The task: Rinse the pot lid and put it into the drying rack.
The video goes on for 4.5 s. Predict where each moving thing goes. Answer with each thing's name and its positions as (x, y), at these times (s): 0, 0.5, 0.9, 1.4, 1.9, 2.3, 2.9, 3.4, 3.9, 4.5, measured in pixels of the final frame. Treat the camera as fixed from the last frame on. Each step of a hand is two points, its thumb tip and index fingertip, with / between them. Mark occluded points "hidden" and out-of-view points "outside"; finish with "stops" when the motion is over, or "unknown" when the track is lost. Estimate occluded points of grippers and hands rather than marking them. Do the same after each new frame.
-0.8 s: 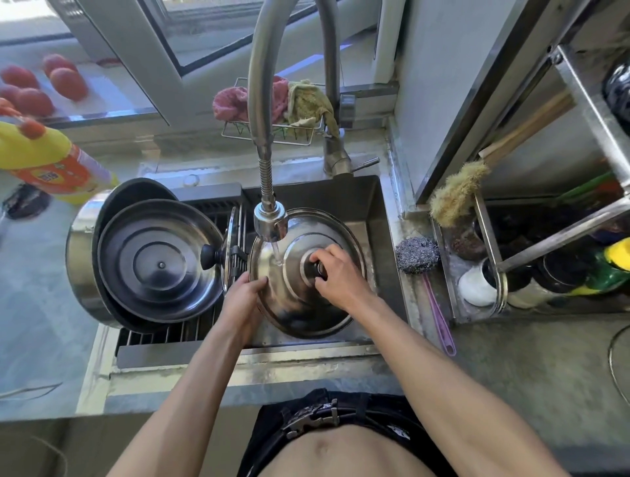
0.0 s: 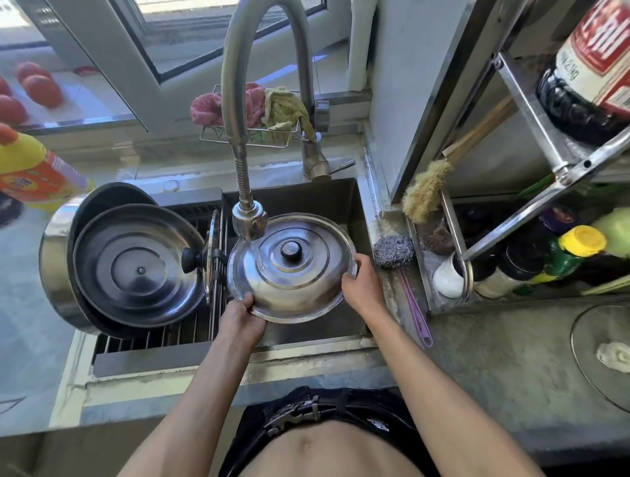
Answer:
steel pot lid with black knob: (292, 268) (308, 272) (287, 267) (289, 261) (284, 264) (265, 258) (279, 255) (271, 281) (227, 264) outside
left hand: (255, 297)/(259, 287) (293, 292)/(283, 270) (254, 284)/(258, 268) (265, 304)/(269, 292) (259, 279)/(262, 259) (244, 266)/(250, 246) (249, 260)/(249, 246) (253, 278)/(258, 266) (185, 245)/(189, 241) outside
right hand: (350, 275)/(354, 258) (343, 264)/(342, 252) (321, 247)/(324, 247) (342, 261)/(350, 247) (333, 275)/(336, 275) (318, 189)/(335, 181) (332, 214)/(340, 210) (332, 260)/(332, 262) (300, 284)/(299, 285) (192, 270)/(194, 264)

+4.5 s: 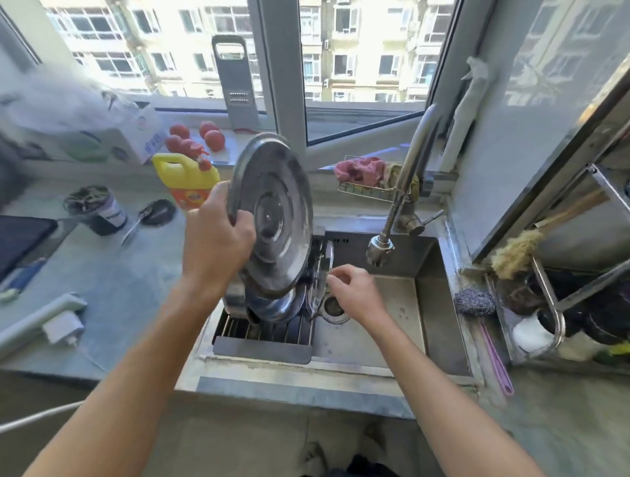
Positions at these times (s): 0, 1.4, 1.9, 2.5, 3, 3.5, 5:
steel pot lid with black knob: (271, 213) (306, 256) (297, 252) (297, 260) (298, 258) (300, 255) (292, 262)
medium deep steel lid: (277, 300) (277, 300) (277, 300) (270, 271) (269, 265) (276, 265) (267, 270)
left hand: (239, 212)/(246, 203) (308, 249)/(300, 245) (276, 237)/(298, 247) (268, 317)/(273, 334) (273, 312)/(277, 312) (274, 312)/(254, 302) (268, 332)/(273, 329)
right hand: (332, 276)/(329, 273) (322, 275)/(324, 282) (281, 291)/(285, 269) (281, 289)/(289, 280) (283, 286)/(293, 277) (285, 284)/(289, 280) (279, 289)/(289, 287)

